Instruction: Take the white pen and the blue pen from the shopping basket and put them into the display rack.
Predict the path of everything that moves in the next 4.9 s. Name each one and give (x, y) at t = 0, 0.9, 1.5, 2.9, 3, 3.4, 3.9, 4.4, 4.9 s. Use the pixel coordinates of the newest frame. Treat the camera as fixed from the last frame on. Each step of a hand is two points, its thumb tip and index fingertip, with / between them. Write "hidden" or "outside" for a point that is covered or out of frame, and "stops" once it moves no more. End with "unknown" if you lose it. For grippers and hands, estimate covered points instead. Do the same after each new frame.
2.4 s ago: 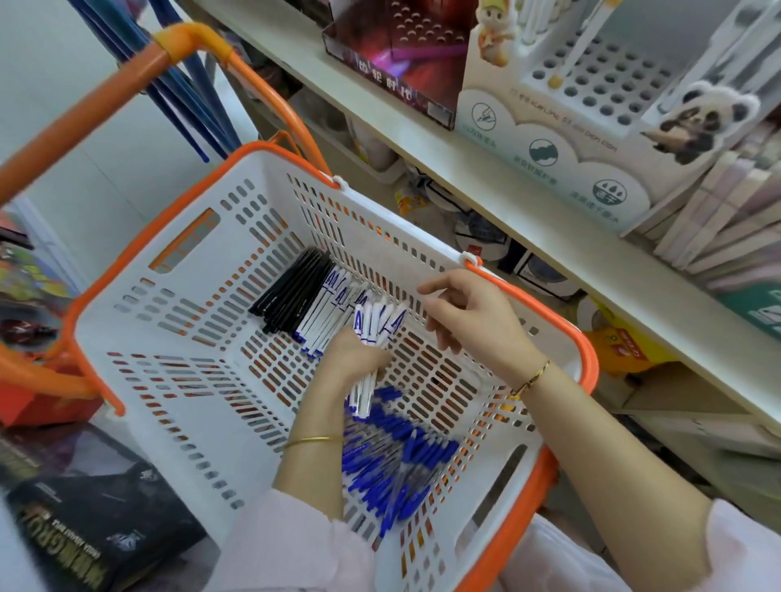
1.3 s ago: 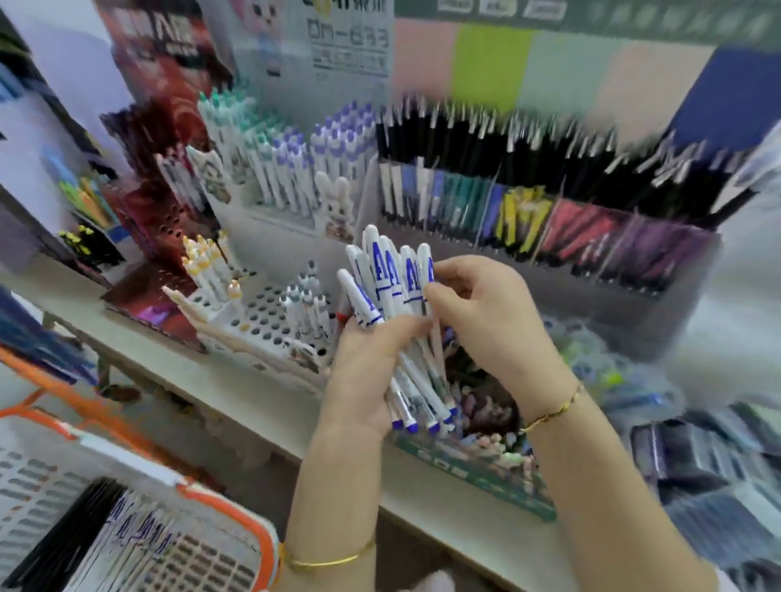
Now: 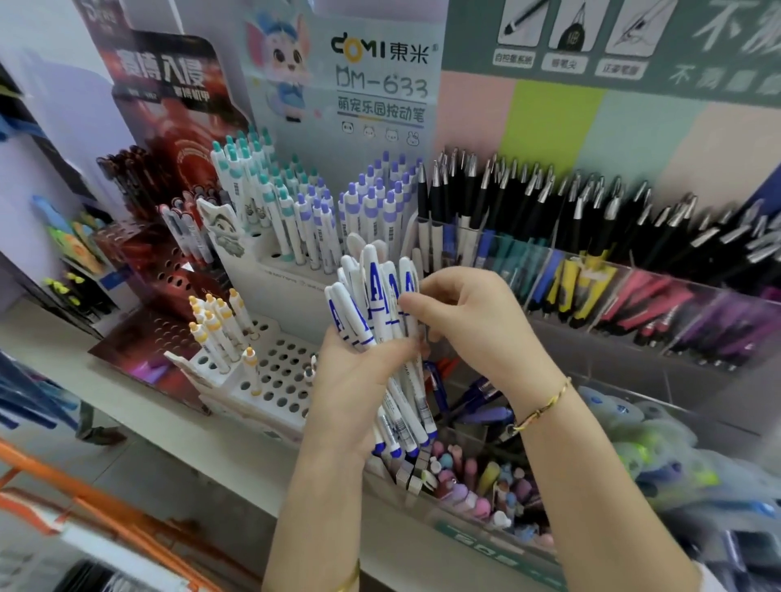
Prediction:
bunch of white pens with blue clips: (382, 348) (373, 341) (373, 337) (375, 328) (376, 328) (353, 329) (371, 331) (387, 336) (360, 337)
white pen with blue clip: (415, 323) (424, 310) (422, 308) hidden hidden hidden hidden hidden hidden
white pen with blue clip: hidden hidden hidden (409, 295) (409, 292) (454, 269) (442, 308) hidden hidden
white pen with blue clip: hidden hidden hidden hidden hidden hidden hidden (427, 322) (425, 286)
left hand: (425, 342)/(401, 301) (415, 336)/(385, 301) (404, 334)/(390, 310) (407, 313)/(385, 289) (405, 308)/(382, 285) (382, 309)/(368, 289) (401, 316)/(380, 288) (421, 323)/(409, 288) (392, 319)/(373, 299)
right hand: (402, 283)/(405, 297) (410, 265)/(415, 293) (444, 218)/(447, 227) (410, 264)/(407, 286) (411, 262)/(408, 283) (472, 225)/(463, 234) (430, 278)/(454, 289) (418, 265)/(410, 286) (418, 263)/(429, 261)

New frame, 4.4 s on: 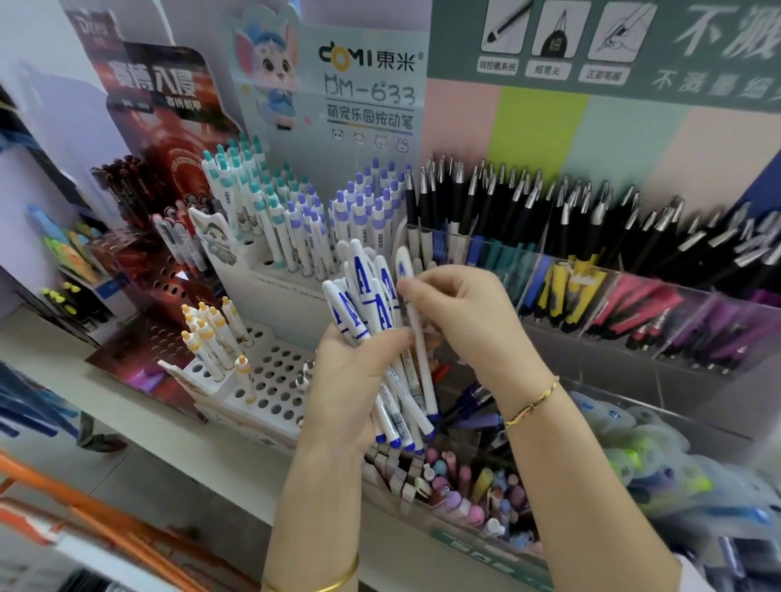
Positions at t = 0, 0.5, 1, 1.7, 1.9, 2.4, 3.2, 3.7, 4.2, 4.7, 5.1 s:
bunch of white pens with blue clips: (376, 344) (350, 345) (361, 349) (351, 346) (358, 347) (370, 349) (358, 349) (373, 347) (352, 348) (356, 344) (366, 348)
white pen with blue clip: (416, 330) (414, 293) hidden hidden hidden hidden hidden hidden hidden hidden hidden
white pen with blue clip: hidden hidden hidden (443, 267) (433, 308) hidden hidden hidden hidden hidden hidden
white pen with blue clip: hidden hidden hidden hidden hidden hidden hidden (401, 367) (460, 246) (431, 309) hidden
left hand: (410, 330)/(398, 295) (381, 327)/(363, 306) (395, 334)/(378, 308) (380, 324)/(375, 315) (388, 324)/(381, 308) (401, 329)/(398, 304) (386, 328)/(374, 298) (403, 331)/(396, 300) (380, 328)/(372, 303) (387, 325)/(379, 299) (397, 325)/(395, 293)
right hand: (406, 273)/(399, 293) (407, 271)/(418, 268) (398, 279)/(399, 297) (447, 238)/(447, 237) (412, 285)/(425, 289) (409, 265)/(409, 295) (428, 262)/(441, 265) (400, 286)/(401, 305) (483, 198)/(482, 199) (400, 286)/(431, 290) (403, 269)/(404, 284)

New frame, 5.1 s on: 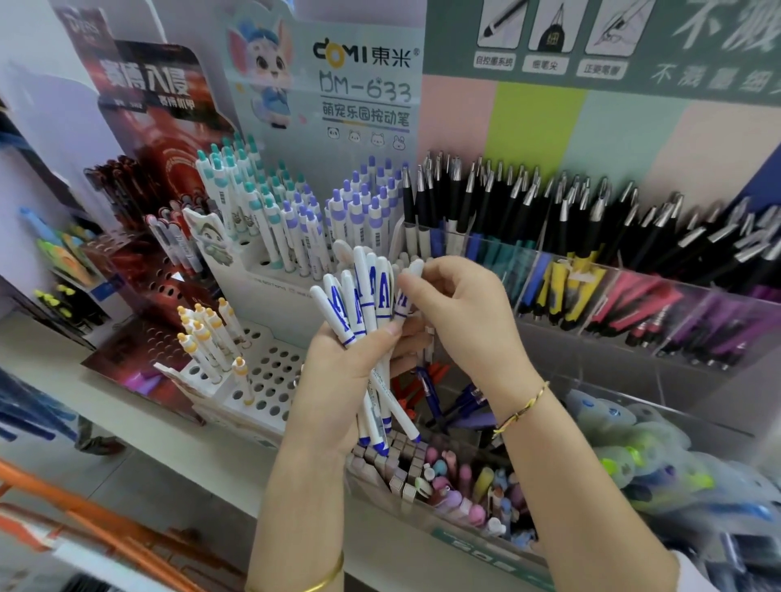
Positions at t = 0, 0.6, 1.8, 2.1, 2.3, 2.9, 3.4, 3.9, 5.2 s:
white pen with blue clip: (397, 320) (435, 293) hidden hidden hidden hidden hidden hidden hidden
white pen with blue clip: hidden hidden (480, 249) (446, 294) (444, 305) hidden hidden hidden hidden
left hand: (395, 325)/(394, 293) (377, 318)/(379, 295) (377, 315)/(379, 291) (393, 317)/(395, 301) (396, 323)/(405, 311) (389, 326)/(392, 318) (381, 316)/(389, 319) (405, 325)/(416, 315) (397, 321)/(413, 324)
right hand: (401, 268)/(402, 283) (438, 254)/(441, 256) (508, 214)/(504, 207) (454, 256)/(456, 255) (440, 276)/(457, 277) (470, 234)/(472, 242) (448, 261)/(454, 263) (432, 257)/(429, 269) (460, 227)/(464, 238)

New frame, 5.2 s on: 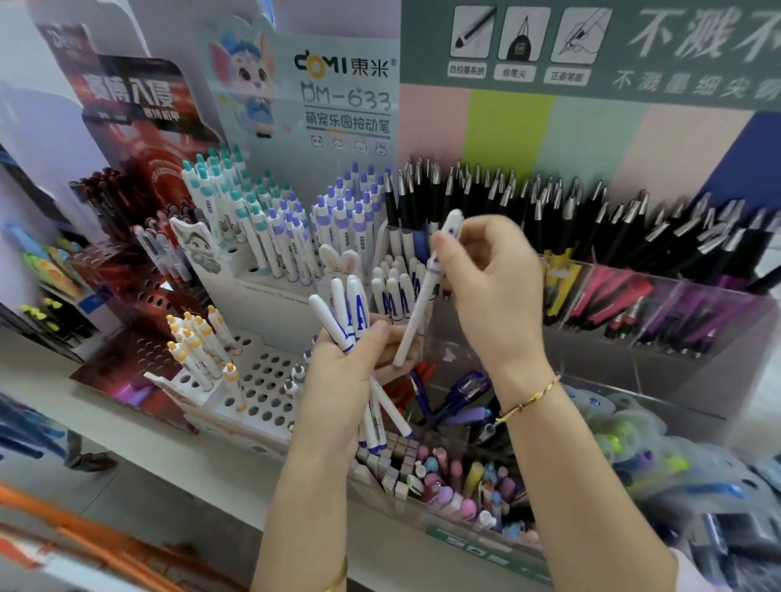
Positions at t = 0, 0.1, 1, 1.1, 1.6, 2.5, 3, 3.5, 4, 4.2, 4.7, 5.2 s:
bunch of white pens with blue clips: (356, 360) (347, 358) (371, 355) (371, 354) (351, 345) (348, 350) (352, 351) (376, 352) (340, 339) (353, 345) (385, 341) hidden
white pen with blue clip: (427, 288) (448, 263) hidden hidden hidden hidden hidden hidden hidden hidden hidden hidden
white pen with blue clip: hidden hidden (387, 355) (391, 352) (431, 279) hidden hidden hidden hidden hidden hidden hidden
white pen with blue clip: hidden hidden hidden hidden hidden (438, 271) (429, 293) (424, 312) hidden hidden hidden hidden
white pen with blue clip: hidden hidden hidden hidden hidden hidden hidden (380, 352) (454, 267) (424, 295) (424, 313) hidden
white pen with blue clip: hidden hidden hidden hidden hidden hidden hidden hidden (340, 339) (353, 345) (385, 341) (461, 277)
left hand: (383, 321)/(398, 324) (366, 321)/(384, 320) (392, 321)/(404, 306) (395, 320)/(409, 305) (370, 310)/(385, 299) (372, 307)/(391, 299) (380, 313)/(386, 309) (387, 346)/(405, 317) (353, 330)/(369, 291) (360, 319)/(386, 288) (388, 323)/(412, 291) (385, 333)/(405, 306)
right hand: (440, 229)/(444, 239) (460, 209)/(470, 220) (406, 267)/(408, 278) (401, 275)/(403, 278) (433, 236)/(438, 240) (459, 215)/(454, 227) (433, 246)/(435, 250) (431, 264)/(432, 285) (486, 214)/(473, 215) (432, 253)/(434, 238) (427, 260)/(426, 268) (484, 219)/(487, 235)

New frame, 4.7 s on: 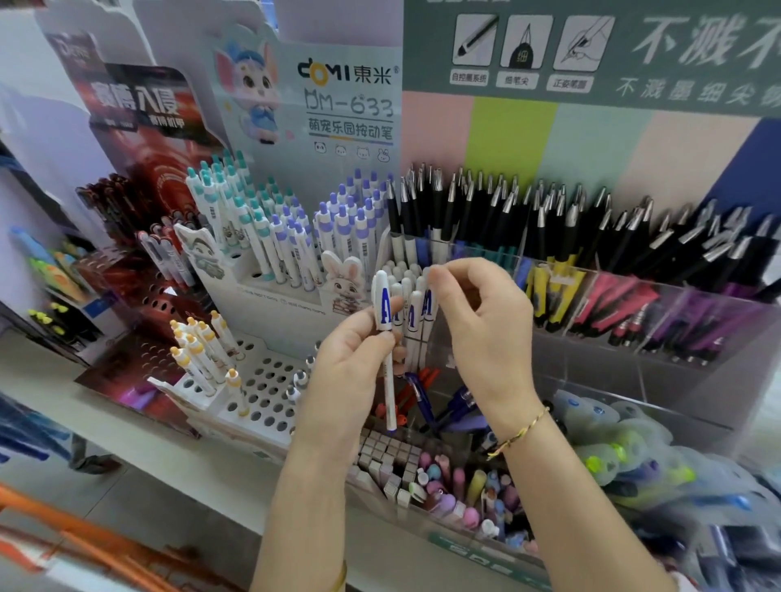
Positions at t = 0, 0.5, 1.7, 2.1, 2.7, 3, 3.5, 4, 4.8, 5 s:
bunch of white pens with blue clips: hidden hidden outside outside outside outside outside outside (449, 494) (464, 431)
white pen with blue clip: (387, 348) (463, 285) hidden hidden hidden hidden hidden hidden hidden hidden
left hand: (390, 330)/(415, 298) (387, 340)/(408, 313) (311, 457)/(324, 427) outside outside outside outside outside (501, 505)/(498, 439) (515, 445)/(512, 392)
right hand: (429, 267)/(428, 275) (486, 226)/(489, 243) (346, 415)/(357, 401) outside outside outside outside outside (460, 466)/(470, 467) (489, 423)/(488, 427)

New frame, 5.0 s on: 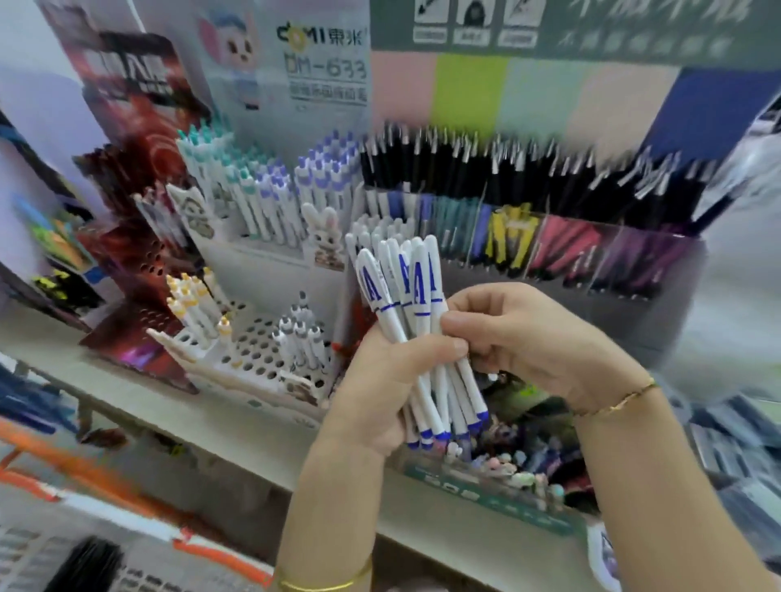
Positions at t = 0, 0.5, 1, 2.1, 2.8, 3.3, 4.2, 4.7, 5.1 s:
bunch of white pens with blue clips: (417, 339) (396, 287) (364, 299) (372, 281) (366, 288) (386, 300) (367, 294) (382, 298) (395, 299)
white pen with blue clip: hidden (432, 290) (432, 233) (421, 251) (421, 251) (421, 251) (421, 251) (421, 251) hidden
white pen with blue clip: hidden hidden hidden hidden hidden hidden (465, 214) (441, 259) hidden
left hand: (461, 351)/(463, 311) (436, 298)/(438, 262) (401, 311)/(399, 281) (414, 286)/(421, 263) (407, 295)/(398, 274) (428, 308)/(416, 279) (407, 295)/(394, 274) (422, 303)/(415, 282) (433, 306)/(433, 281)
right hand: (435, 327)/(439, 338) (410, 260)/(410, 266) (429, 232)/(436, 235) (438, 220)/(427, 234) (444, 223)/(449, 230) (433, 235)/(435, 255) (463, 191)/(464, 184) (442, 239)/(462, 255) (413, 243)/(404, 241)

